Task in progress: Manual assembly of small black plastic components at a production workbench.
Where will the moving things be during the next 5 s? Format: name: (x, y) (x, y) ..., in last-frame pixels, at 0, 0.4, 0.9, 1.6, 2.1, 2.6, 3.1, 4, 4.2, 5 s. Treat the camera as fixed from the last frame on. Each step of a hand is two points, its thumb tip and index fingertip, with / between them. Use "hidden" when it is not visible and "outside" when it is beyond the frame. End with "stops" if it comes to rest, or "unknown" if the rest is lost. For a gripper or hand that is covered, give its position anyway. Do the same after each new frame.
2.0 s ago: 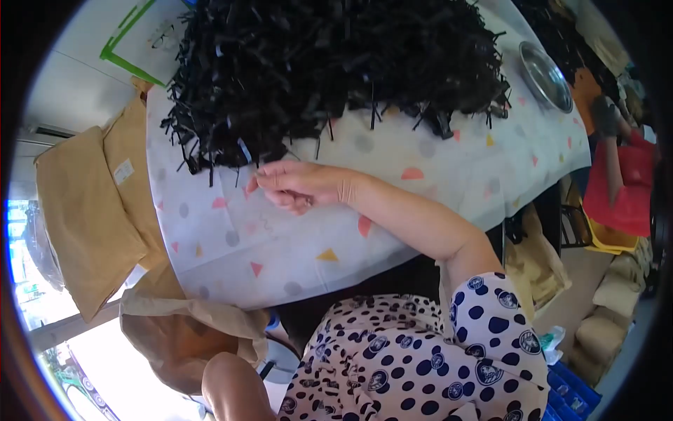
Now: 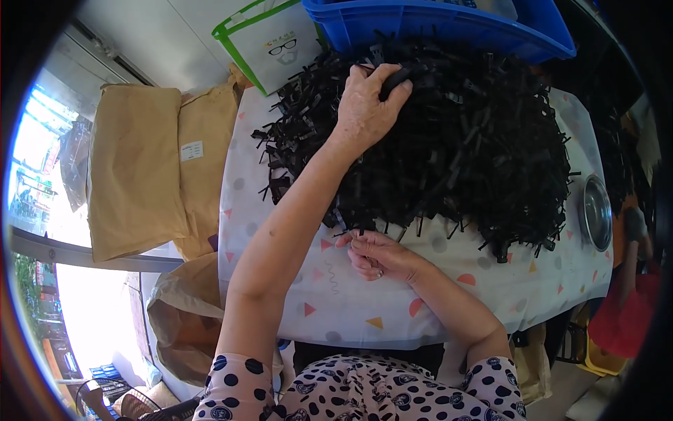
small black plastic component: (394, 79) (430, 121) (397, 173) (327, 262) (348, 344) (347, 354) (344, 361) (344, 358) (332, 355) (349, 371)
small metal trimming blade: hidden hidden hidden (367, 277) (350, 349) hidden hidden hidden (351, 356) hidden
left hand: (407, 90)/(393, 70) (439, 133)/(433, 108) (410, 187)/(405, 162) (334, 272)/(342, 254) (354, 359)/(365, 342) (357, 364)/(354, 345) (355, 369)/(346, 353) (346, 365)/(339, 356) (340, 364)/(332, 349) (351, 382)/(355, 361)
right hand: (353, 242)/(340, 248) (355, 245)/(349, 254) (353, 254)/(361, 264) (366, 282)/(365, 288) (346, 351)/(349, 347) (350, 361)/(356, 362) (358, 366)/(355, 363) (350, 360)/(350, 356) (355, 361)/(351, 355) (353, 371)/(348, 357)

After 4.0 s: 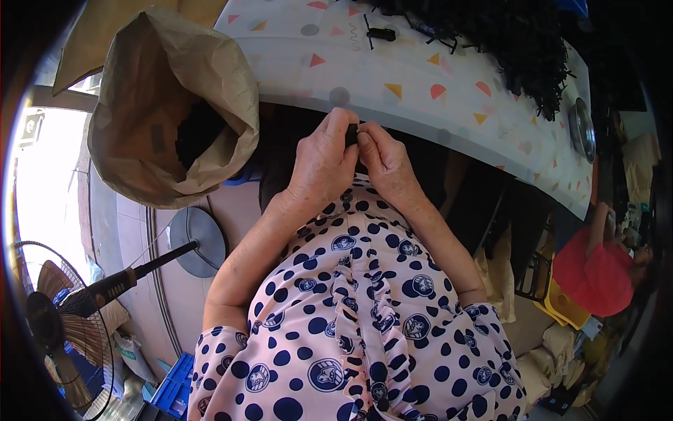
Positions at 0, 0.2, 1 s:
small black plastic component: (351, 135) (343, 114) (366, 136)
left hand: (351, 148)/(350, 120) (349, 132)/(346, 103) (370, 147)/(379, 117)
right hand: (359, 138)/(356, 140) (371, 130)/(362, 129) (376, 129)/(362, 124)

